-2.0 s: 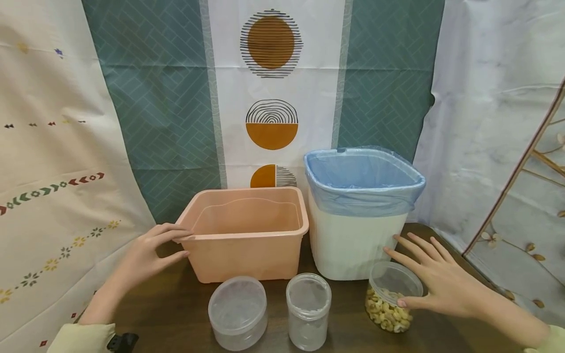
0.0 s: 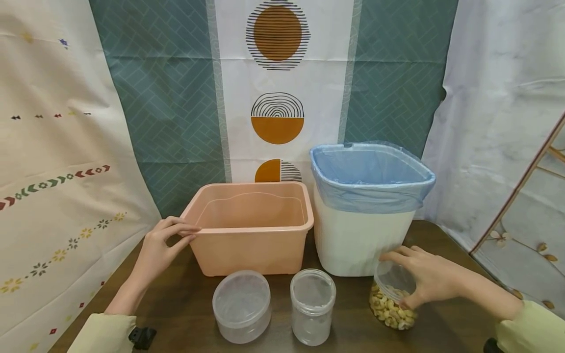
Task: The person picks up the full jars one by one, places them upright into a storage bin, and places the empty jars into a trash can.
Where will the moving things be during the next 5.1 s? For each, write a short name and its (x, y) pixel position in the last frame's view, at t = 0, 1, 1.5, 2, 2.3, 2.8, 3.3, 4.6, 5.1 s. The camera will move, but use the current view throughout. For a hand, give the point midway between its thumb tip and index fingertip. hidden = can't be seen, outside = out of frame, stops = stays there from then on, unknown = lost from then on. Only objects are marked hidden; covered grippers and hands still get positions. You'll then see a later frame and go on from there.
clear jar of nuts: (395, 293) (400, 275) (386, 261) (360, 254) (336, 251) (292, 233) (269, 208) (257, 204) (260, 209)
right hand: (386, 283) (392, 263) (378, 251) (354, 243) (330, 239) (292, 222) (268, 199) (252, 199) (257, 207)

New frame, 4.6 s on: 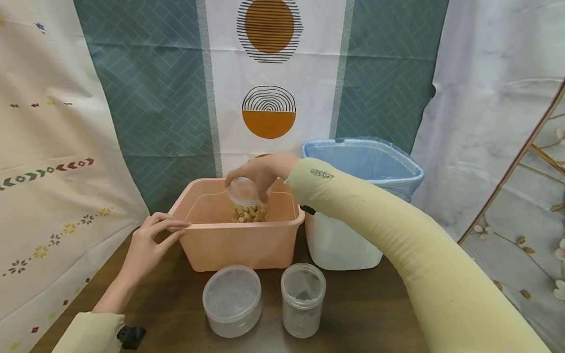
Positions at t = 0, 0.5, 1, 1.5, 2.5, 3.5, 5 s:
clear jar of nuts: (248, 200) (250, 206) (253, 207) (225, 219) stops
right hand: (243, 195) (248, 203) (250, 204) (247, 204) (253, 192) (258, 176) (346, 169)

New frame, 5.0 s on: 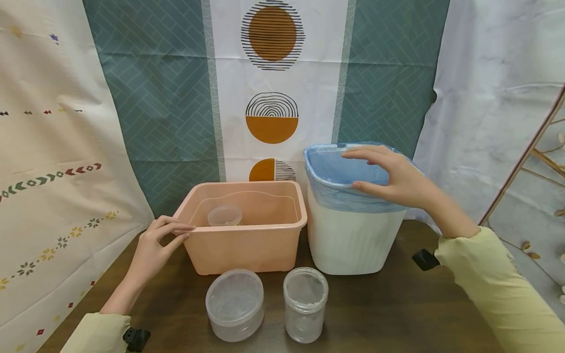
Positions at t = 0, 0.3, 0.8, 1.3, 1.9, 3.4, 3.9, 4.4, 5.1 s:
left hand: (187, 235) (186, 234) (187, 233) (186, 234) (187, 234) (186, 233) (193, 230) (234, 231) (269, 252)
right hand: (348, 172) (366, 175) (390, 185) (399, 189) stops

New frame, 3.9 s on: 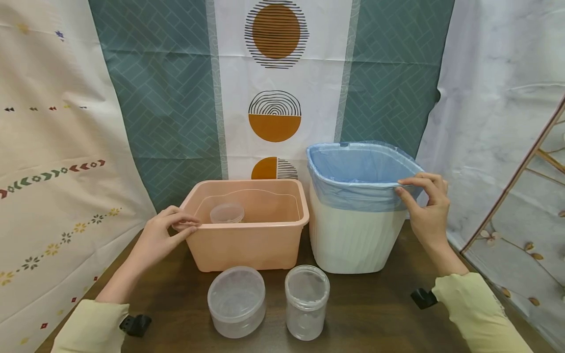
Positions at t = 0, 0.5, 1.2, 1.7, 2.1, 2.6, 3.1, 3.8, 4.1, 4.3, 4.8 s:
tall empty clear jar: (307, 302) (307, 302) (307, 302) (307, 302) (307, 302) (307, 303) (305, 289) (299, 257) (297, 241) (291, 231) (287, 192)
left hand: (196, 227) (236, 228) (271, 250) (299, 273) (311, 288) (315, 293) (313, 280) (309, 242) (305, 224) (301, 213) (296, 175)

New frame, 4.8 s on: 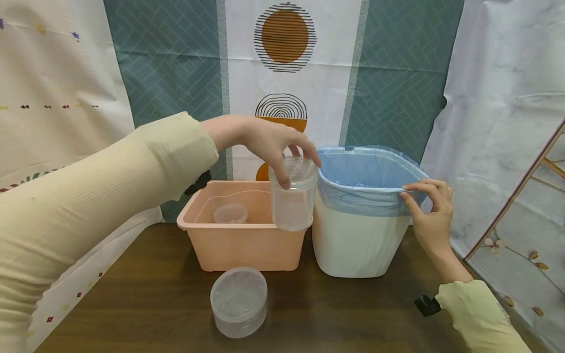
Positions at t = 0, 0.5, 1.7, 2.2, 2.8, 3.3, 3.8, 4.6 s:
tall empty clear jar: (293, 193) (297, 149) (344, 151) (345, 163) (348, 171) stops
left hand: (303, 177) (307, 138) (351, 142) (352, 159) (354, 171) stops

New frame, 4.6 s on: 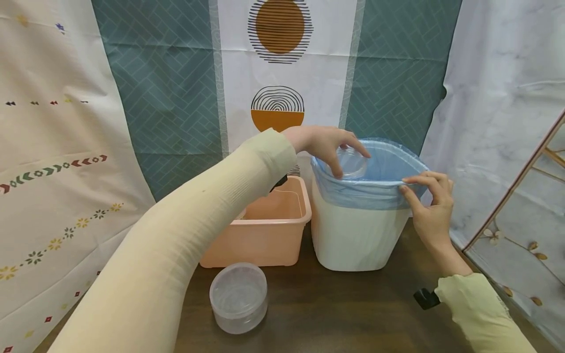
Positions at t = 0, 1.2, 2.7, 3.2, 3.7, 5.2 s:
left hand: (354, 168) (326, 168) (290, 237) (279, 289) (265, 299) (247, 293)

